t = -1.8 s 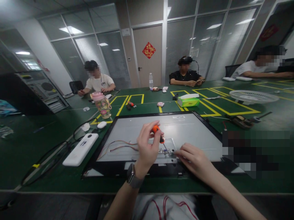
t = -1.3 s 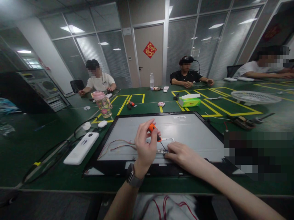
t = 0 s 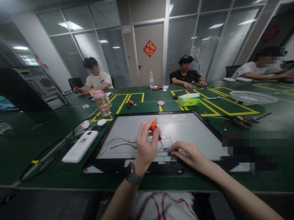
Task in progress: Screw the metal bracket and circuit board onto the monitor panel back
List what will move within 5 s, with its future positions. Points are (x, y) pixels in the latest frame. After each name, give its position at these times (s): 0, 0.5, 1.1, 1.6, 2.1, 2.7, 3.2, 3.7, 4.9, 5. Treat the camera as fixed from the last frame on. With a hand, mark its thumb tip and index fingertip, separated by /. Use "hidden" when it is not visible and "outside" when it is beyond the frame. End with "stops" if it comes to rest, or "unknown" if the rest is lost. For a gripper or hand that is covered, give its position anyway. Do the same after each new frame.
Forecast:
orange and black screwdriver: (158, 136) (158, 135) (159, 135) (159, 135) (159, 136) (160, 136) (162, 136) (164, 138) stops
left hand: (156, 129)/(156, 121) (157, 129)/(157, 121) (157, 130)/(158, 122) (158, 130)/(159, 121) (158, 130)/(160, 122) (160, 130)/(161, 122) (162, 131)/(162, 123) (166, 133)/(167, 125) (168, 130)/(172, 127) (165, 129)/(169, 126)
right hand: (173, 153)/(171, 153) (174, 156)/(168, 157) (173, 155)/(170, 156) (176, 156)/(172, 157) (172, 156)/(172, 158) (172, 156)/(171, 157) (172, 156)/(169, 157) (173, 154)/(171, 157) (176, 152)/(178, 157) (176, 152)/(179, 157)

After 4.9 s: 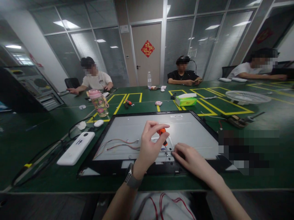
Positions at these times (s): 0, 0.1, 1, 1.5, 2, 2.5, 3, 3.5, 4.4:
left hand: (165, 131)/(168, 127) (162, 129)/(166, 126) (161, 131)/(164, 125) (156, 129)/(164, 124) (162, 131)/(164, 125) (160, 130)/(163, 126) (154, 128)/(163, 125) (161, 130)/(163, 127) (156, 128)/(162, 123)

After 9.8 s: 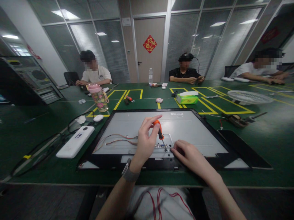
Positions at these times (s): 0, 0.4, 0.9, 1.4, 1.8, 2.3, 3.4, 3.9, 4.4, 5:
left hand: (157, 124)/(162, 117) (158, 124)/(162, 118) (160, 125)/(162, 121) (159, 125)/(162, 120) (163, 127)/(164, 123) (161, 126)/(164, 122) (158, 124)/(164, 118) (156, 123)/(161, 114) (155, 124)/(162, 116) (160, 125)/(164, 121)

